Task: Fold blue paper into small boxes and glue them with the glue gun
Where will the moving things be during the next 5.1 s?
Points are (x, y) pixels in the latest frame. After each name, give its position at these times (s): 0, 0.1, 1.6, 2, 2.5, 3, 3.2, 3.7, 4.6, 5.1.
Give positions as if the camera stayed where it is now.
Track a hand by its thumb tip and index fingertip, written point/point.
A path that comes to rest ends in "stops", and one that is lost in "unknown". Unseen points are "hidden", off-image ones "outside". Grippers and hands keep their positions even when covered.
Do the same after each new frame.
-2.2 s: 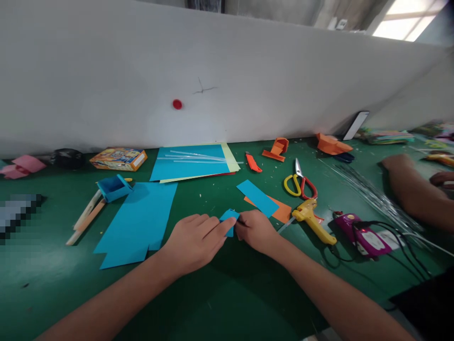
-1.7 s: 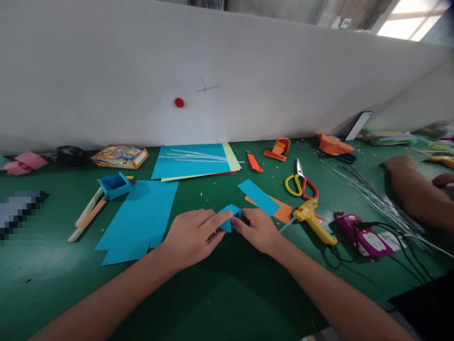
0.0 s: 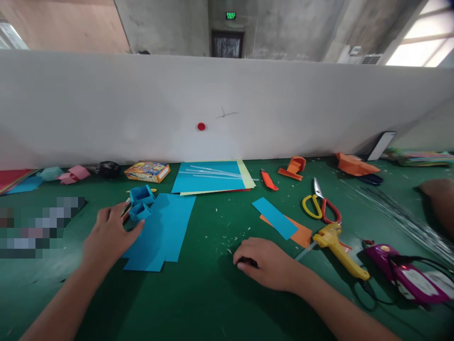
wide blue paper sheet: (165, 225) (165, 225) (188, 243) (194, 245) (191, 246) (199, 259) (200, 260) (201, 260) (223, 247) (225, 256)
long blue paper strip: (145, 262) (145, 262) (228, 253) (176, 215) (168, 218) (155, 231) (155, 231) (159, 229) (157, 237) (157, 237)
left hand: (142, 217)/(129, 204) (149, 219)/(144, 204) (208, 325)/(232, 296) (181, 253)/(192, 235) (174, 237)/(175, 226) (184, 255)/(198, 244) (185, 257)/(197, 235) (177, 245)/(181, 221) (193, 272)/(211, 253) (194, 281)/(217, 277)
right hand: (242, 265)/(238, 266) (241, 264)/(238, 266) (241, 251)/(235, 250) (227, 290)/(212, 255) (220, 286)/(211, 255) (218, 304)/(202, 271) (220, 308)/(204, 273) (227, 308)/(210, 274) (237, 269)/(225, 268) (240, 265)/(232, 267)

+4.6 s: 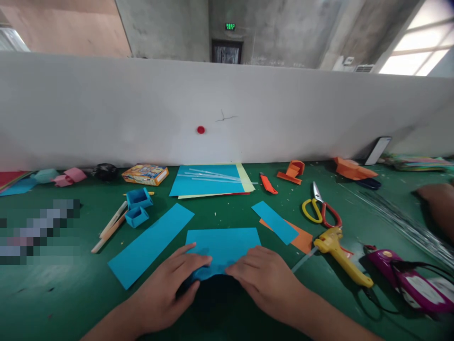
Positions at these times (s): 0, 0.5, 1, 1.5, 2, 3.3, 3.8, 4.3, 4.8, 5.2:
wide blue paper sheet: (223, 253) (225, 262) (227, 265) (224, 253) (225, 257) (225, 240) (222, 237) (226, 244) (226, 248) (226, 248)
left hand: (191, 280)/(210, 259) (191, 290)/(216, 286) (216, 290)/(232, 279) (209, 274)/(221, 259) (204, 276)/(221, 265) (199, 250)/(218, 243) (198, 243)/(216, 237) (209, 276)/(228, 261) (208, 265)/(221, 253) (209, 267)/(221, 255)
right hand: (237, 276)/(225, 275) (240, 272)/(231, 274) (241, 261)/(233, 255) (234, 284)/(223, 261) (240, 281)/(226, 267) (244, 253)/(231, 243) (244, 251)/(227, 241) (240, 267)/(227, 250) (242, 271)/(228, 253) (241, 272)/(225, 252)

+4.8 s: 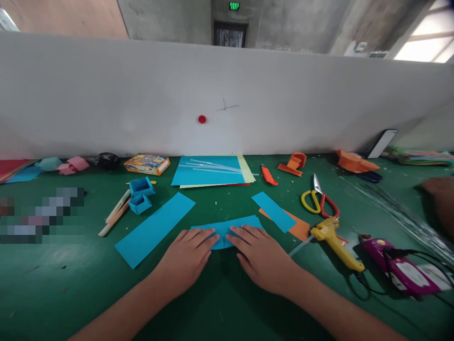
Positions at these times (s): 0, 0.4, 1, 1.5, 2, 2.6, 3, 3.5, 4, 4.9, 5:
left hand: (208, 249)/(220, 238) (209, 250)/(220, 240) (202, 264)/(225, 247) (215, 276)/(229, 248) (216, 283)/(229, 249) stops

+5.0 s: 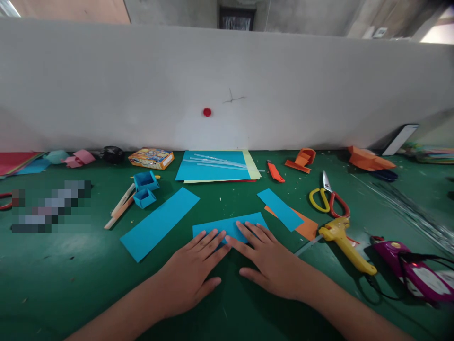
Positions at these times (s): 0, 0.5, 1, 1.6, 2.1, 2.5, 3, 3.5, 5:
left hand: (218, 278)/(232, 247) (219, 278)/(233, 246) (206, 263)/(219, 252) (202, 258)/(205, 260) (207, 256)/(218, 253) (207, 256)/(217, 254) (207, 256)/(214, 255) (207, 257)/(215, 254) (195, 235)/(200, 238)
right hand: (240, 272)/(228, 237) (244, 282)/(229, 242) unknown

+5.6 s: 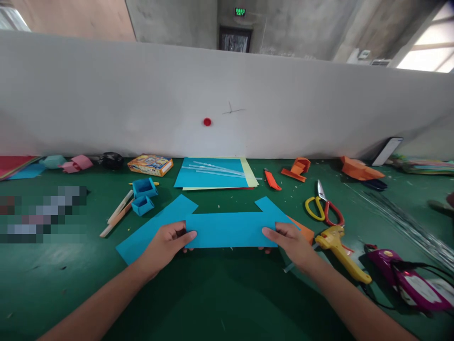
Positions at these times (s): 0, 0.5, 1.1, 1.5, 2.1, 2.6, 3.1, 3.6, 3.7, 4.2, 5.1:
wide blue paper sheet: (230, 230) (228, 235) (226, 250) (226, 238) (226, 242) (230, 226) stops
left hand: (198, 232)/(193, 240) (193, 228)/(191, 232) (198, 242)/(199, 239) (200, 237)/(204, 236) (213, 238)/(211, 236) (217, 221)/(221, 221) (214, 227)/(228, 218) (220, 239)/(229, 220) (222, 242)/(230, 220) (221, 249)/(230, 221) (221, 245)/(224, 218)
right hand: (261, 229)/(263, 243) (259, 231)/(256, 226) (257, 241)/(250, 236) (258, 230)/(246, 215) (245, 240)/(236, 228) (240, 222)/(229, 222) (237, 234)/(229, 218) (231, 250)/(229, 222) (230, 255)/(229, 223) (228, 263)/(229, 225) (237, 258)/(242, 224)

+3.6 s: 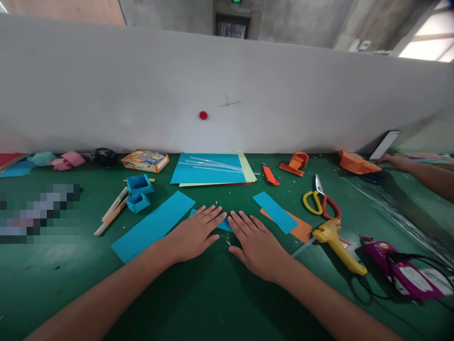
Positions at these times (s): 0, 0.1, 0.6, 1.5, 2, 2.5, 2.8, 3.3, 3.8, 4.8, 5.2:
wide blue paper sheet: (225, 224) (225, 223) (225, 223) (228, 224) (224, 224) (230, 225) (228, 225) (219, 215) (221, 220) (225, 245) (229, 246)
left hand: (218, 235)/(227, 216) (220, 238)/(227, 215) (219, 245)/(228, 217) (219, 241)/(222, 214) (203, 233)/(202, 207) (208, 250)/(216, 217) (220, 260)/(228, 226) (210, 235)/(216, 216) (201, 230)/(213, 215) (227, 204)/(220, 208) (221, 206)/(216, 212)
right hand: (229, 246)/(227, 218) (228, 251)/(227, 219) (226, 258)/(227, 221) (235, 254)/(240, 220) (246, 259)/(250, 225) (250, 259)/(249, 227) (240, 247)/(235, 221) (225, 257)/(221, 225) (241, 243)/(231, 228) (224, 208)/(225, 214) (227, 208)/(227, 208)

